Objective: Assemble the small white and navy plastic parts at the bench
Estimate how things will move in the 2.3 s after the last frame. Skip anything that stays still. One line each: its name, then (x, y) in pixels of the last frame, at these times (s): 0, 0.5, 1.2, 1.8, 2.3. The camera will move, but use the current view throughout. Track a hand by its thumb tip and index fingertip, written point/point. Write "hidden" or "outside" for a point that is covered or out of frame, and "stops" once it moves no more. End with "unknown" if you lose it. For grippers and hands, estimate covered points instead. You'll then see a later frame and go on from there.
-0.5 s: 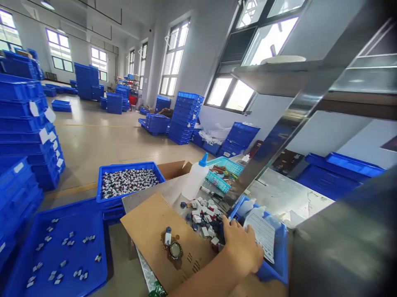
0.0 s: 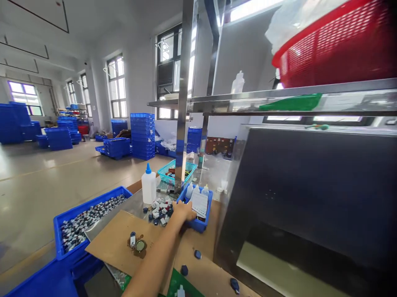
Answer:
green-handled pliers: hidden hidden (194, 193) outside outside
left hand: (197, 213)/(191, 206) (196, 209)/(192, 204) (197, 194)/(192, 191) outside outside

